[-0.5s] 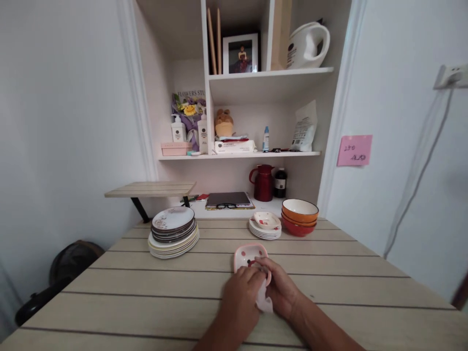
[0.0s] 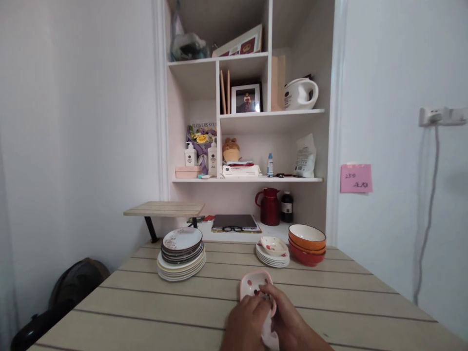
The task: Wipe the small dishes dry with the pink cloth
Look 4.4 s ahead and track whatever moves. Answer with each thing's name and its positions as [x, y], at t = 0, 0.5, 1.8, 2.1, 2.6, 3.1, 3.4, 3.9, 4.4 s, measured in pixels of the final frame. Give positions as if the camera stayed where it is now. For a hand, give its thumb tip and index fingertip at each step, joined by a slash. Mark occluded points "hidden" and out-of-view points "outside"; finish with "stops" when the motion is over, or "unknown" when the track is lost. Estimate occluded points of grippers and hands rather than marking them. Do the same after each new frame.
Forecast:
small pink square cartoon dish: [257, 293] [257, 288] [262, 288] [258, 285] [254, 281] [260, 292] [260, 295] [258, 291] [260, 296]
pink cloth: [269, 332] [264, 326] [256, 330] [255, 327] [257, 323] [262, 334] [257, 331] [263, 334] [263, 338]
left hand: [266, 331]/[272, 307] [257, 323]/[268, 306] [260, 313]/[269, 307] [254, 310]/[263, 301] [252, 308]/[261, 296] [259, 312]/[268, 303] [257, 315]/[265, 306] [259, 315]/[267, 305] [262, 317]/[267, 310]
right hand: [257, 286]/[258, 299] [256, 279]/[257, 289] [264, 275]/[259, 281] [270, 276]/[256, 277] [257, 285]/[262, 258] [264, 282]/[257, 277] [269, 281]/[260, 267] [261, 283]/[258, 288] [261, 287]/[258, 293]

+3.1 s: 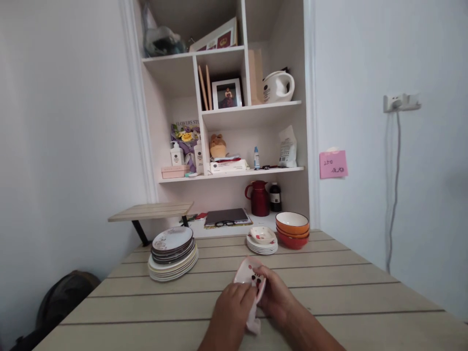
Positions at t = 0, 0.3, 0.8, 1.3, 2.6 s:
right hand: [253, 271]/[247, 267] [256, 269]/[249, 257] [249, 272]/[247, 277] [251, 276]/[248, 282] [247, 284]/[246, 275]

